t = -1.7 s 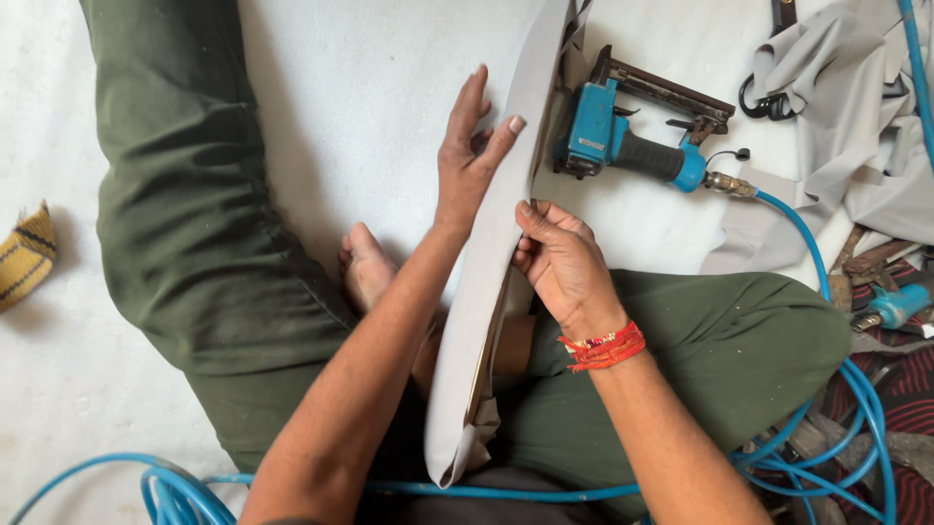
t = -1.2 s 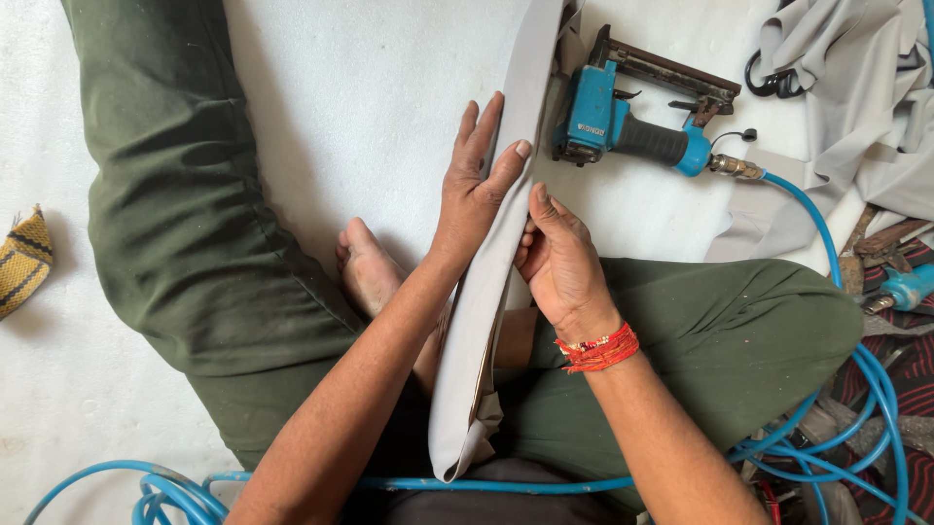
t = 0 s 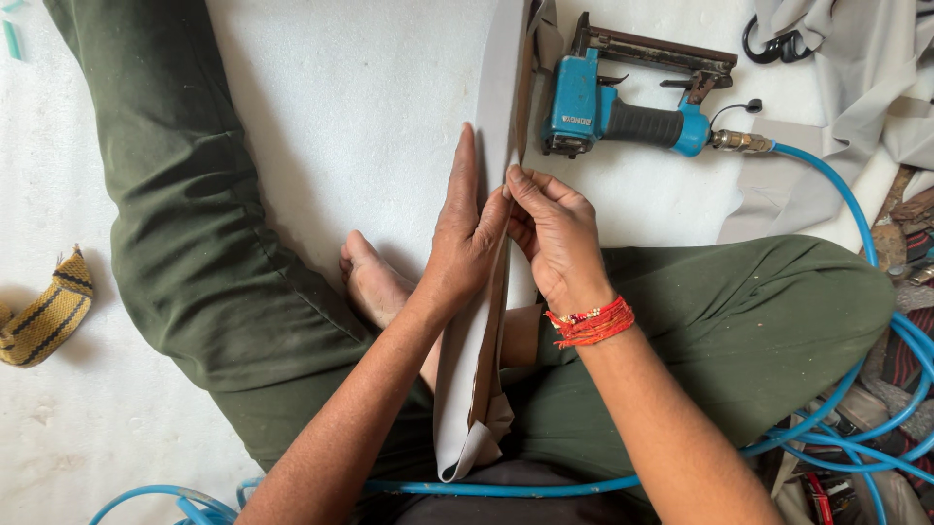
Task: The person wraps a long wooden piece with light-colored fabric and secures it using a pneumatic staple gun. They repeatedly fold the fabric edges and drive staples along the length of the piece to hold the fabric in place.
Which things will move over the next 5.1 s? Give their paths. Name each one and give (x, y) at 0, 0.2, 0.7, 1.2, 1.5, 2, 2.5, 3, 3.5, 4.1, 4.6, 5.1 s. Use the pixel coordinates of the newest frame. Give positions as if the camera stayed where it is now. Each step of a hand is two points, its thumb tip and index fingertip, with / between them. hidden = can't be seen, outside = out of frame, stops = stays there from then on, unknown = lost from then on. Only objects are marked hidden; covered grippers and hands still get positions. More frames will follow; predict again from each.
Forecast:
long wooden piece wrapped in light grey fabric: (499, 241) (499, 241) (486, 229) (483, 232) (484, 243) (481, 239) (482, 244) (481, 245) (483, 245) (481, 247) (481, 245) (454, 235)
blue pneumatic staple gun: (613, 99) (613, 99) (613, 99) (613, 99) (613, 99) (613, 99) (611, 117) (563, 180) (568, 160) (561, 159) (623, 125) (620, 119)
left hand: (506, 191)/(464, 129) (505, 201)/(461, 140) (487, 107)/(445, 58) (507, 150)/(469, 78) (487, 197)/(464, 127) (473, 207)/(450, 131) (473, 212)/(451, 135) (472, 215)/(451, 135) (475, 217)/(451, 136) (474, 223)/(450, 139) (471, 217)/(443, 141) (475, 325)/(414, 241)
right hand: (522, 174)/(513, 176) (521, 174)/(512, 179) (518, 173)/(514, 181) (518, 177)/(510, 179) (503, 181)/(490, 186) (607, 183)/(646, 78) (600, 182)/(606, 133) (579, 233)/(578, 208) (587, 217)/(588, 195) (583, 220)/(581, 197) (618, 174)/(627, 125) (476, 238)/(467, 227)

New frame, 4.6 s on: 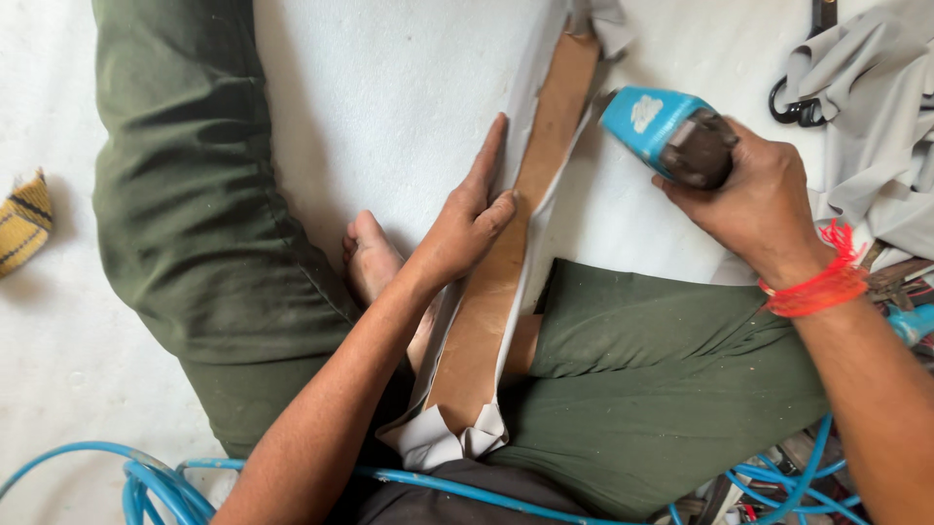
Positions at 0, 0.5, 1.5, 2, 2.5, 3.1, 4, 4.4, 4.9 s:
long wooden piece wrapped in light grey fabric: (512, 233) (487, 218) (528, 212) (528, 219) (527, 221) (533, 202) (522, 217) (526, 203) (520, 200)
left hand: (508, 203)/(492, 121) (499, 311)/(453, 217) (567, 388)/(562, 281) (514, 190)/(485, 131) (538, 171)/(483, 101) (546, 213)/(514, 148) (536, 104)/(479, 42) (536, 224)/(501, 152) (502, 240)/(478, 166)
right hand: (658, 185)/(675, 140) (510, 225)/(499, 212) (549, 222)/(547, 220) (557, 218)/(551, 222) (553, 220)/(545, 224) (558, 218)/(542, 225) (552, 218)/(536, 224) (552, 221)/(532, 224) (515, 228)/(505, 225)

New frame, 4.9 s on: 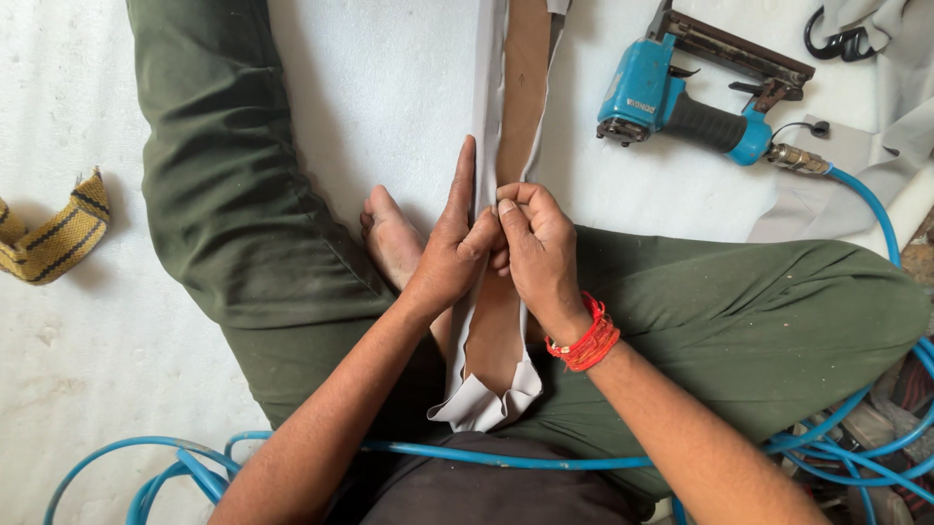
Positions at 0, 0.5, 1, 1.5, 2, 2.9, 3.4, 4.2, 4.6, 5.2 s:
long wooden piece wrapped in light grey fabric: (511, 175) (507, 194) (501, 202) (499, 174) (495, 197) (481, 184) (486, 176) (499, 171) (499, 174) (511, 177)
blue pneumatic staple gun: (677, 90) (676, 81) (593, 187) (562, 203) (571, 175) (645, 90) (609, 94) stops
left hand: (494, 217)/(468, 144) (488, 225)/(462, 146) (485, 229)/(461, 150) (484, 233)/(457, 146) (486, 230)/(455, 149) (473, 214)/(420, 148) (459, 236)/(451, 197) (552, 366)/(495, 251) (566, 370)/(503, 249) (504, 139)/(454, 83)
right hand: (506, 204)/(497, 202) (674, 166)/(716, 40) (611, 237)/(606, 202) (581, 252)/(581, 223) (584, 226)/(579, 192) (642, 151)/(665, 69) (497, 258)/(515, 194) (517, 256)/(520, 250) (522, 246)/(524, 238) (528, 237)/(530, 240)

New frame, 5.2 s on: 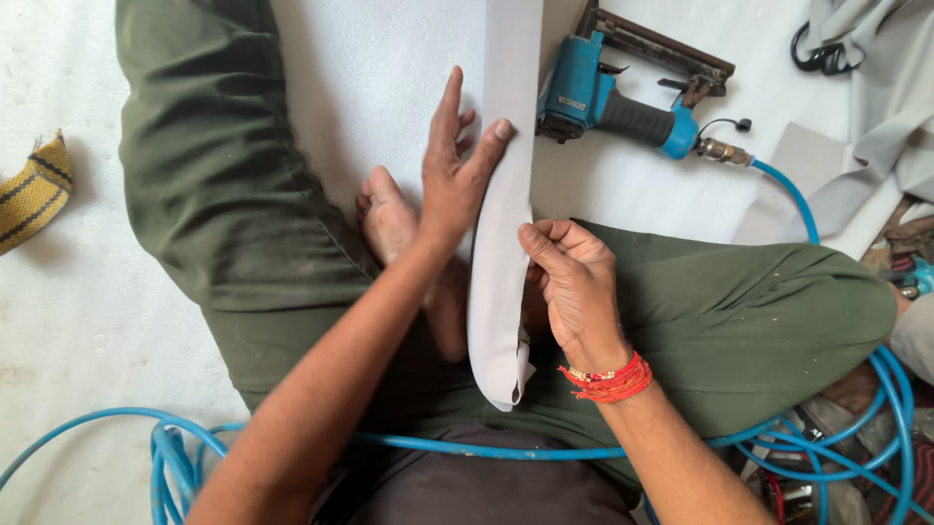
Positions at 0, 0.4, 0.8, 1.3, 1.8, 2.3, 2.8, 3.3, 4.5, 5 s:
left hand: (504, 128)/(454, 69) (524, 195)/(473, 130) (515, 220)/(474, 166) (520, 220)/(480, 160) (517, 218)/(484, 150) (524, 221)/(488, 150) (520, 220)/(488, 153) (530, 223)/(498, 152) (513, 142)/(451, 85) (528, 211)/(475, 140)
right hand: (525, 228)/(527, 232) (537, 235)/(528, 241) (549, 231)/(518, 249) (540, 228)/(518, 231) (519, 248)/(510, 236) (529, 251)/(519, 238) (546, 231)/(529, 219) (541, 227)/(524, 223) (536, 220)/(524, 224) (529, 229)/(523, 232)

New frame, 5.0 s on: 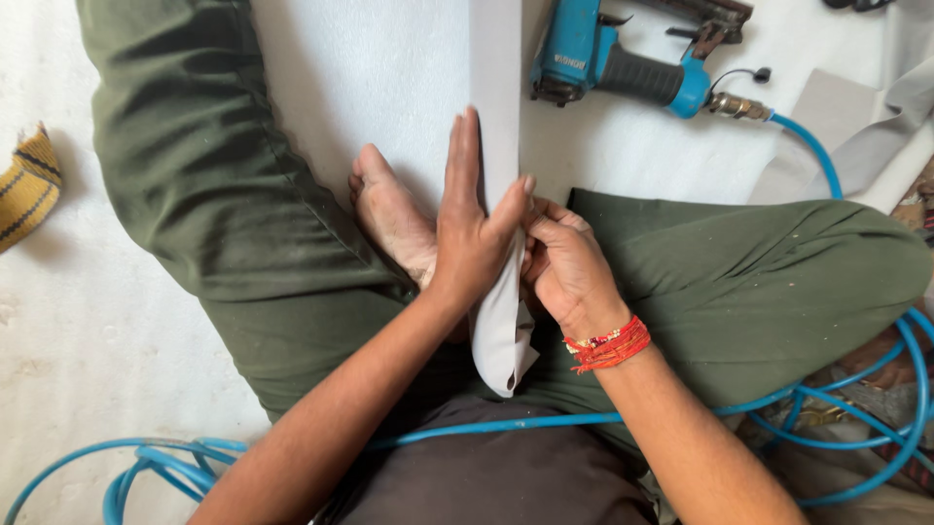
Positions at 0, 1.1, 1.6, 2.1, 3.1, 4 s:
long wooden piece wrapped in light grey fabric: (499, 139) (486, 142) (481, 145) (472, 145) (474, 149) (487, 87)
blue pneumatic staple gun: (609, 48) (609, 48) (609, 48) (609, 21) (529, 220) (660, 50)
left hand: (522, 190)/(463, 116) (494, 224)/(463, 150) (472, 235)/(434, 158) (473, 246)/(424, 182) (485, 246)/(432, 187) (442, 140)/(436, 94)
right hand: (526, 208)/(520, 212) (511, 218)/(494, 222) (567, 146)/(587, 129) (628, 86)/(639, 9) (577, 238)/(541, 206) (507, 209)/(508, 172)

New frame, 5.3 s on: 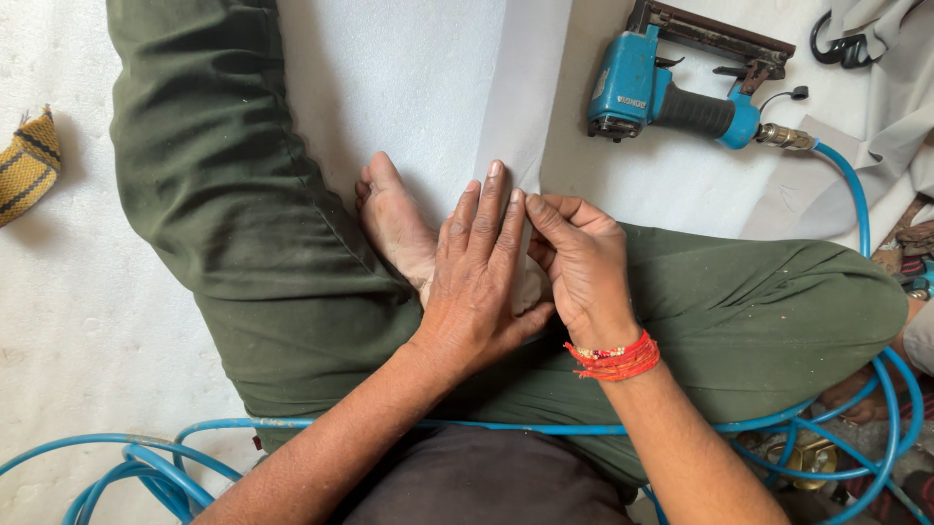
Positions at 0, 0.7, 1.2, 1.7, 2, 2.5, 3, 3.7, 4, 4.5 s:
long wooden piece wrapped in light grey fabric: (522, 102) (532, 102) (525, 102) (520, 105) (513, 109) (518, 111) (523, 109) (523, 109) (525, 108) (512, 122)
left hand: (546, 309)/(515, 192) (498, 211)/(461, 123) (516, 127)/(458, 58) (531, 180)/(489, 106) (521, 166)/(482, 93) (516, 208)/(494, 135) (520, 212)/(495, 137) (533, 66)/outside (538, 150)/(486, 67) (501, 218)/(471, 136)
right hand: (542, 200)/(537, 199) (548, 193)/(542, 197) (532, 200)/(523, 210) (529, 204)/(518, 221) (535, 191)/(523, 200) (542, 193)/(524, 202) (537, 186)/(526, 193) (539, 188)/(523, 190) (536, 192)/(524, 193) (517, 208)/(498, 218)

